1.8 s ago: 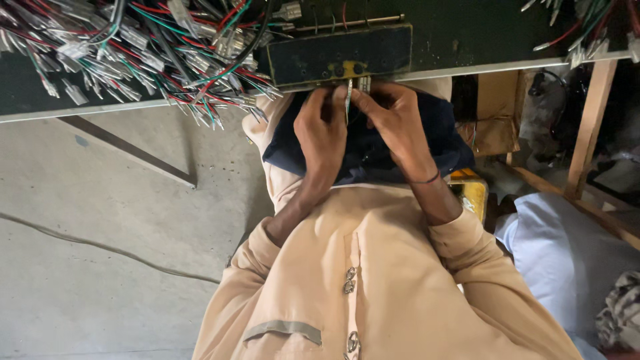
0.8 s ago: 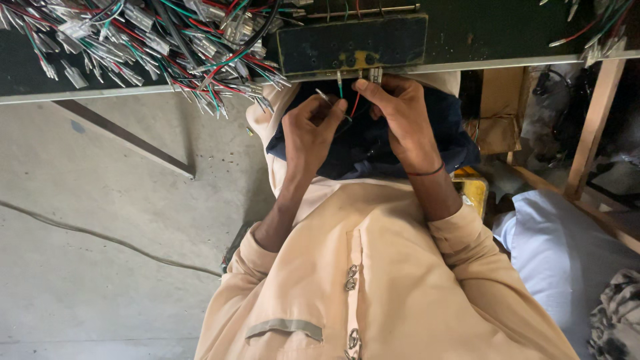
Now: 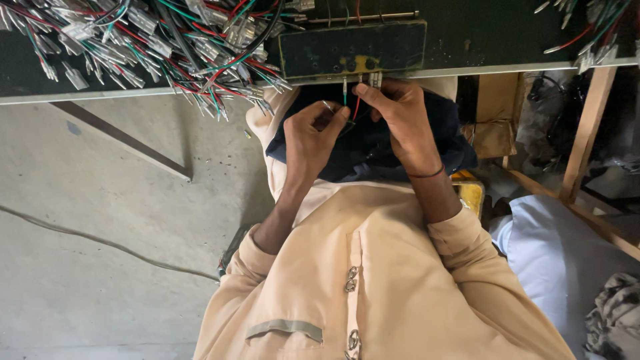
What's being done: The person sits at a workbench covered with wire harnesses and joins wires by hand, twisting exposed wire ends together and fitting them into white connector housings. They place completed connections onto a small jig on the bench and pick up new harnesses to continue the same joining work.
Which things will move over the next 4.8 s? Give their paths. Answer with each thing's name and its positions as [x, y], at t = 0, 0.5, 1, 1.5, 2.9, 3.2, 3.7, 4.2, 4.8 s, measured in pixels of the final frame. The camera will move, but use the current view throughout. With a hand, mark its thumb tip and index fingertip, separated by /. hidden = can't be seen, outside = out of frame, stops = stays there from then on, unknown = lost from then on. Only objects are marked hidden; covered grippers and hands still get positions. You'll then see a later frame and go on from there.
black ignition switch harness with red and green wires: [351, 114] [349, 114] [349, 116] [348, 116] [340, 128] [337, 129] [340, 132] [346, 134] [354, 139]
left hand: [345, 110]/[340, 111] [342, 92]/[340, 100] [340, 93]/[341, 104] [337, 89]/[342, 103] [411, 140]/[409, 128] [421, 142]/[416, 133] [427, 144]/[421, 136] [446, 146]/[429, 137] [442, 152]/[427, 144]
right hand: [360, 89]/[357, 95] [360, 88]/[356, 94] [359, 89]/[356, 93] [363, 94]/[357, 98] [436, 143]/[435, 129] [455, 144]/[448, 127] [467, 152]/[459, 141] outside [469, 131]/[459, 110]

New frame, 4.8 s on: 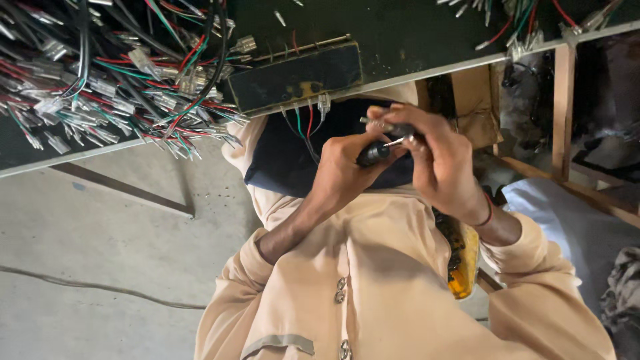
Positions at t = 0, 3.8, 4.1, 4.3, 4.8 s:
black ignition switch harness with red and green wires: hidden [299, 124] [392, 107] [371, 117] [358, 127]
left hand: [401, 154]/[387, 149] [288, 157]/[286, 137] [347, 143]/[347, 117] [361, 147]/[355, 119] [358, 135]/[366, 138]

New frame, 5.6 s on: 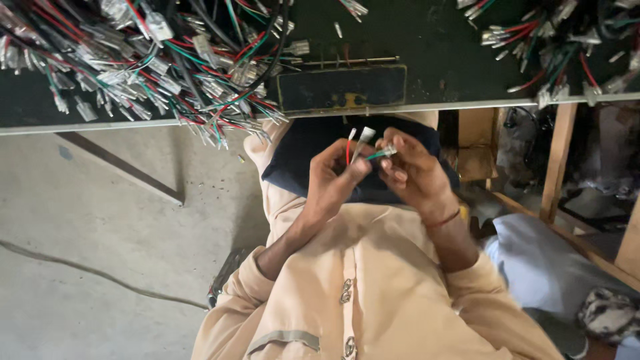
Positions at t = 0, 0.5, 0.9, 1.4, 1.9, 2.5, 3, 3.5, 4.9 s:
black ignition switch harness with red and green wires: [360, 160] [353, 155] [351, 158] [352, 158] [348, 154] [356, 139] [364, 134] [378, 102] [352, 145]
left hand: [366, 160]/[368, 158] [346, 148]/[361, 145] [344, 134]/[355, 129] [345, 134]/[352, 130] [349, 125]/[352, 129] [351, 121]/[347, 122] [356, 118]/[357, 118] [370, 85]/[363, 81] [348, 110]/[346, 126]
right hand: [397, 137]/[386, 146] [394, 126]/[378, 131] [370, 118]/[362, 126] [370, 115]/[361, 126] [365, 110]/[356, 117] [360, 126]/[358, 129] [372, 115]/[369, 118] [384, 95]/[379, 89] [359, 119]/[355, 123]

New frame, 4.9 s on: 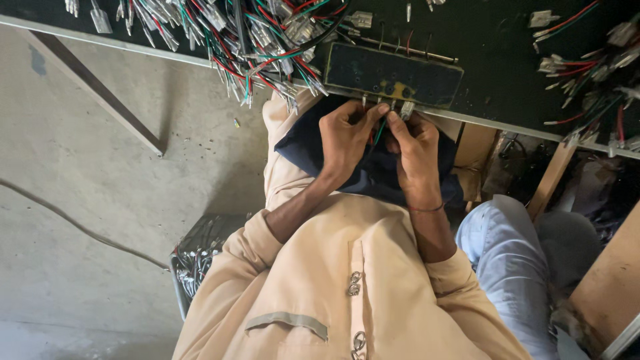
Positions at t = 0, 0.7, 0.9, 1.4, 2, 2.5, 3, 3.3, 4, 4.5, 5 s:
black ignition switch harness with red and green wires: [376, 138] [371, 142] [370, 143] [369, 146] [369, 144] [371, 147] [372, 149] [375, 149] [378, 150] [379, 150] [385, 155]
left hand: [383, 102]/[374, 118] [367, 123]/[368, 125] [362, 118]/[364, 123] [359, 121]/[357, 124] [362, 118]/[359, 121] [359, 120]/[364, 131] [363, 120]/[376, 128] [375, 118]/[381, 136] [392, 114]/[394, 131] [383, 134]/[389, 144] [389, 145]/[393, 151]
right hand: [391, 114]/[385, 117] [384, 113]/[379, 120] [387, 113]/[381, 116] [380, 115]/[378, 126] [379, 114]/[377, 123] [381, 118]/[375, 124] [383, 125]/[378, 129] [386, 127]/[382, 130] [396, 127]/[392, 130] [418, 122]/[419, 111] [397, 135]/[394, 133]

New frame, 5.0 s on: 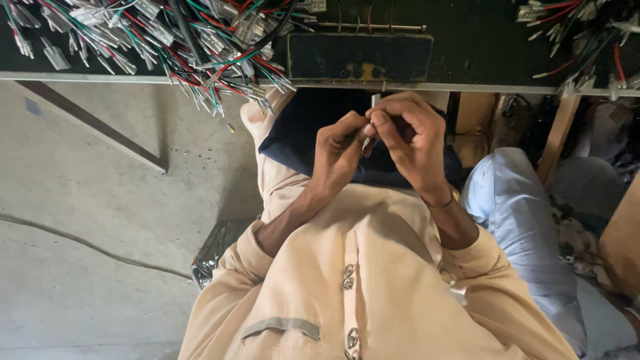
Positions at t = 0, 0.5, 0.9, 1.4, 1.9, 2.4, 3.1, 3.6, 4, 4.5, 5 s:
black ignition switch harness with red and green wires: [369, 138] [371, 142] [378, 135] [380, 134] [376, 144] [381, 132] [367, 133] [368, 139] [372, 133] [357, 132] [363, 129]
left hand: [372, 127]/[377, 132] [363, 120]/[373, 132] [382, 133]/[378, 131] [380, 137]/[378, 134] [371, 136]/[376, 134] [376, 143]/[374, 129] [356, 128]/[359, 124] [362, 132]/[364, 125] [365, 139]/[360, 129] [347, 112]/[350, 115] [361, 106]/[362, 112]
right hand: [376, 116]/[373, 114] [395, 120]/[389, 112] [389, 119]/[387, 115] [392, 126]/[389, 112] [381, 123]/[381, 121] [394, 117]/[393, 111] [388, 123]/[393, 92] [392, 123]/[383, 108] [382, 122]/[374, 112] [382, 93]/[376, 104] [387, 87]/[378, 93]

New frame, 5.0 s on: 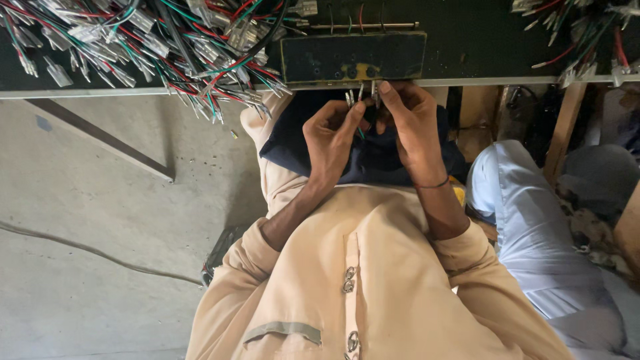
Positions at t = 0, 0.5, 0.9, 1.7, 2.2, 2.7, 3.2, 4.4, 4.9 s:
black ignition switch harness with red and green wires: [363, 128] [365, 120] [357, 127] [357, 126] [355, 122] [347, 122] [348, 124] [347, 121] [359, 106]
left hand: [360, 105]/[362, 111] [362, 97]/[362, 101] [341, 103]/[340, 117] [350, 100]/[347, 110] [347, 94]/[344, 100] [325, 92]/[322, 107] [332, 95]/[327, 108] [323, 78]/[332, 104] [362, 135]/[376, 110]
right hand: [385, 84]/[377, 91] [377, 97]/[369, 100] [363, 98]/[357, 100] [366, 96]/[360, 103] [360, 101]/[357, 104] [347, 98]/[345, 101] [345, 95]/[344, 99] [348, 102]/[343, 92] [408, 120]/[410, 106]

